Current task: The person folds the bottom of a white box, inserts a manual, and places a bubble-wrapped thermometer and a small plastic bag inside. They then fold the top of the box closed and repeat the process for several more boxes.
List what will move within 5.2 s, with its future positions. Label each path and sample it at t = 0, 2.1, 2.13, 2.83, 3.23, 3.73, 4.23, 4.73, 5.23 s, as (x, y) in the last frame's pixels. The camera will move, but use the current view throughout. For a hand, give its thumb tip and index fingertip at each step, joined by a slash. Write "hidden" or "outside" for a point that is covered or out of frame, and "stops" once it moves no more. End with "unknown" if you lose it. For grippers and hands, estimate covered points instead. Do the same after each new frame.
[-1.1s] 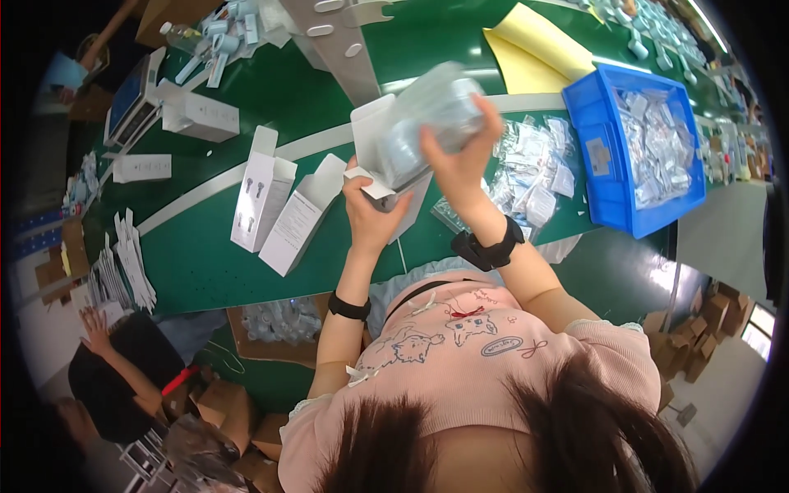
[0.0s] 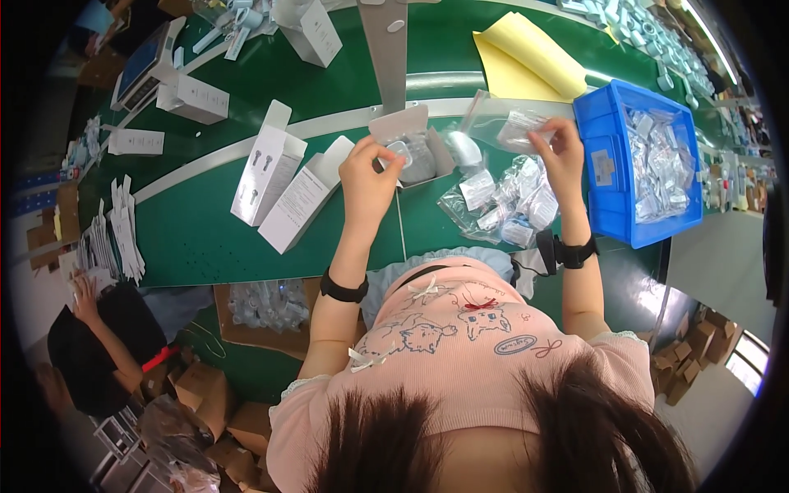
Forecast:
yellow sticker sheets: (528, 59) (528, 32) (530, 31) (586, 48) (566, 41) (522, 18) (459, 22) outside outside
small plastic accessory bag: (508, 126) (417, 161) stops
left hand: (405, 161)/(393, 162) (398, 165)/(386, 166) (398, 165)/(386, 166) (402, 166)/(389, 157) (417, 130)/(407, 115) (385, 161)/(378, 147) (396, 177)/(391, 160) (400, 178)/(398, 164) (405, 174)/(405, 159)
right hand: (530, 136)/(534, 138) (587, 56)/(585, 54) (589, 58)/(587, 56) (599, 72)/(587, 53) (577, 81)/(567, 65) (545, 58)/(539, 48) (477, 6)/(459, 2) outside outside

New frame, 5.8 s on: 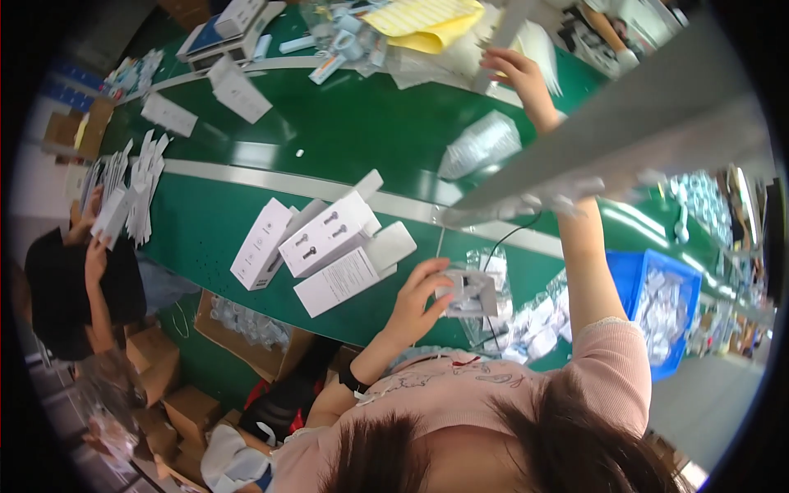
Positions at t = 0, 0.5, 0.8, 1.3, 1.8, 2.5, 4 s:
white product box: (469, 293) (468, 295) (463, 297) (487, 295) (487, 295) (470, 292) (486, 176)
white product box: (343, 279) (343, 279) (343, 279) (343, 279) (343, 279) (343, 279) (394, 305)
bubble-wrapped thermometer: (480, 145) (480, 145) (522, 156) (602, 266) (599, 287) (595, 312) (595, 312)
bubble-wrapped thermometer: hidden (581, 177) (581, 177) (581, 177) (543, 169) (563, 317) (558, 298)
left hand: (450, 300)/(451, 283) (437, 287)/(430, 258) (451, 309)/(431, 269) (509, 339)/(518, 338) (452, 318)/(440, 305) (460, 308)/(458, 277) (405, 300)/(399, 257)
right hand: (499, 60)/(497, 51) (457, 140)/(437, 125) (483, 185)/(466, 177) (571, 309)/(561, 306) (520, 135)/(542, 118) (558, 294)/(567, 267) (549, 290)/(560, 260)

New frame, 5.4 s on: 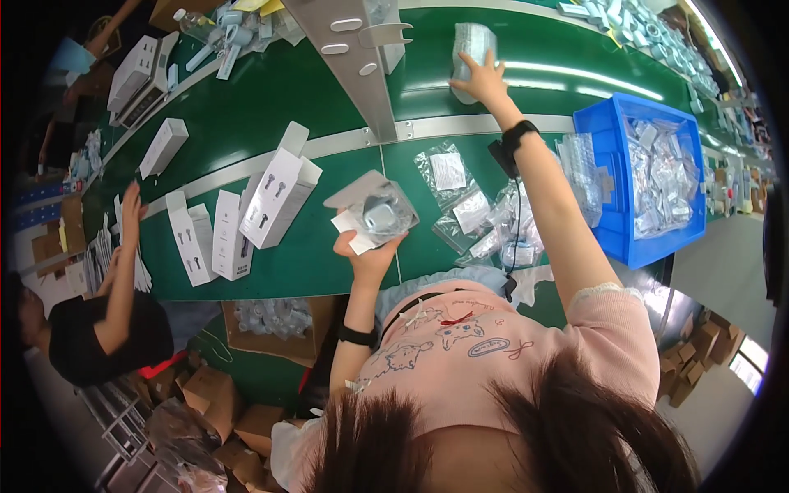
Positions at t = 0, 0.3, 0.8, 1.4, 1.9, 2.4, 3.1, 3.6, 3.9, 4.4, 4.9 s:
white product box: (374, 212) (381, 207) (383, 191) (370, 189) (455, 106) (287, 65) stops
white product box: (280, 195) (280, 195) (280, 195) (280, 195) (306, 208) (400, 177) (381, 154) (402, 198) (398, 200) (397, 195) (498, 127)
white product box: (232, 235) (232, 235) (232, 235) (232, 235) (232, 235) (232, 235) (232, 235) (232, 235) (232, 235) (232, 235) (277, 232)
bubble-wrapped thermometer: (381, 213) (392, 207) (394, 186) hidden hidden hidden hidden hidden hidden hidden hidden
bubble-wrapped thermometer: (473, 62) (508, 116) (536, 168) (536, 168) (536, 168) (530, 166) (404, 150) (399, 210) (399, 210) hidden hidden
small plastic accessory bag: (445, 170) (445, 170) (451, 170) (391, 177) (462, 119) (461, 32) hidden hidden hidden hidden hidden
small plastic accessory bag: (467, 214) (467, 214) (467, 214) (467, 214) (467, 214) (467, 214) (465, 220) (464, 225) (455, 218) (394, 206) hidden
left hand: (400, 223)/(352, 224) (407, 226)/(358, 220) (396, 209)/(382, 201) (367, 190)/(352, 182) (324, 218)/(307, 174) (415, 211)/(379, 174) (425, 191)/(372, 178) (414, 226)/(389, 194) (395, 211)/(385, 207) (351, 204)/(330, 178) (290, 209)/(260, 183)
right hand: (461, 70)/(468, 45) (502, 140)/(499, 108) (450, 161)/(443, 143) (407, 233)/(386, 210) (448, 145)/(471, 97) (505, 135)/(522, 101) (408, 161)/(438, 128) (470, 205)/(475, 192) (471, 209)/(479, 199) (417, 242)/(399, 219) (518, 140)/(528, 110)

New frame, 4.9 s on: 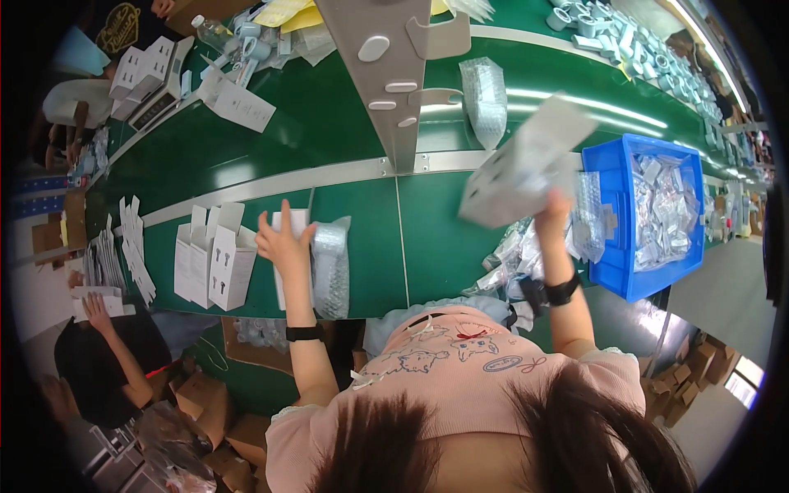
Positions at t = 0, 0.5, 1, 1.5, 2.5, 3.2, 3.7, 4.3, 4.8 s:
white product box: (520, 170) (577, 79) (306, 142) stops
white product box: (292, 253) (345, 254) (419, 258) (431, 259) (420, 212) (423, 223) (420, 219) (419, 222) (421, 227)
bubble-wrapped thermometer: (485, 102) (485, 102) (460, 119) (525, 173) (403, 216) (416, 227) (416, 212) hidden hidden
small plastic accessory bag: hidden hidden hidden hidden (547, 194) (448, 215) (448, 234) (431, 220) (431, 228)
left hand: (306, 230)/(278, 202) (350, 257)/(325, 209) (431, 248)/(419, 207) (439, 253)/(421, 192) (421, 246)/(388, 216) (422, 243)/(419, 220) (416, 224)/(410, 215) (415, 227)/(408, 218) (392, 238)/(375, 215)
right hand: (538, 185)/(549, 154) (581, 85)/(603, 83) (443, 86)/(458, 55) (550, 131)/(529, 116) (555, 197)/(554, 178) (472, 232)/(449, 235) (470, 230)/(477, 229) (453, 253)/(438, 242) (446, 257)/(439, 221)

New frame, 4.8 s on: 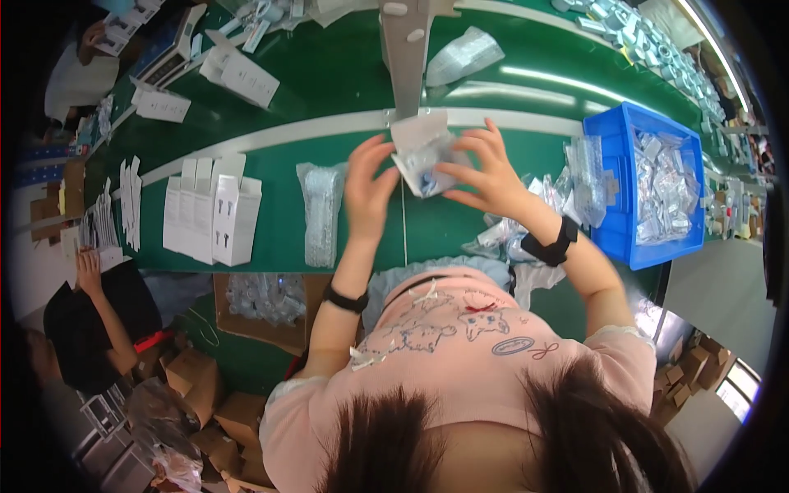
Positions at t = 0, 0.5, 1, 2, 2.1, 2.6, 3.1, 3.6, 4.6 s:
white product box: (425, 157) (531, 54) (521, 51) (482, 40) stops
white product box: (235, 217) (235, 217) (238, 218) (431, 175) (435, 178) (449, 141) (444, 154) (447, 158) (454, 146)
bubble-wrapped thermometer: (465, 57) (465, 57) (487, 83) (538, 159) (529, 155) (464, 145) (450, 161) (450, 161) hidden
small plastic accessory bag: (434, 169) (542, 60) hidden hidden hidden hidden hidden hidden hidden
small plastic accessory bag: hidden hidden hidden hidden hidden hidden (551, 204) (519, 172) (456, 155)
left hand: (395, 176)/(380, 153) (343, 210)/(307, 177) (259, 205)/(222, 191) (437, 212)/(407, 149) (443, 211)/(417, 149) (466, 193)/(420, 157) (437, 195)/(414, 153) (434, 164)/(423, 156) (267, 209)/(239, 204)
right hand: (449, 200)/(443, 160) (517, 77)/(532, 66) (517, 62)/(535, 47) (569, 123)/(584, 104) (572, 127)/(582, 106) (479, 164)/(484, 131) (542, 228)/(548, 202) (522, 160)/(534, 146) (467, 165)/(488, 116)

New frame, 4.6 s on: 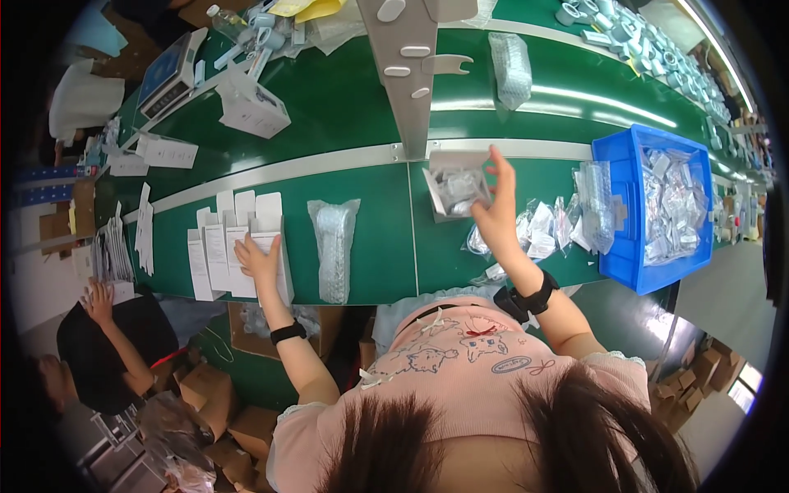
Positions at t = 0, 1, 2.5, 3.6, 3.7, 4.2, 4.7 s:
white product box: (457, 186) (548, 47) (458, 47) stops
white product box: (271, 253) (426, 189) (426, 216) (410, 215) (409, 207) (524, 74) (492, 59)
white product box: (243, 255) (243, 255) (243, 255) (243, 255) (241, 254) (254, 249) (305, 246)
white product box: (218, 253) (218, 253) (218, 253) (218, 253) (218, 253) (227, 249) (277, 248)
bubble-wrapped thermometer: (510, 70) (510, 70) (431, 230) (409, 216) (408, 211) hidden hidden
small plastic accessory bag: (486, 230) (486, 230) (483, 229) (424, 217) (422, 216) (527, 82) hidden
left hand: (276, 240)/(248, 236) (446, 240)/(394, 189) (444, 237)/(394, 218) (265, 234)/(228, 215) (267, 245)/(235, 224) (263, 250)/(231, 227) (320, 250)/(281, 225)
right hand: (472, 200)/(492, 149) (569, 52)/(609, 51) (485, 218)/(494, 197) (430, 242)/(444, 177) (425, 241)/(429, 177) (509, 103)/(544, 75) (502, 68)/(537, 50)

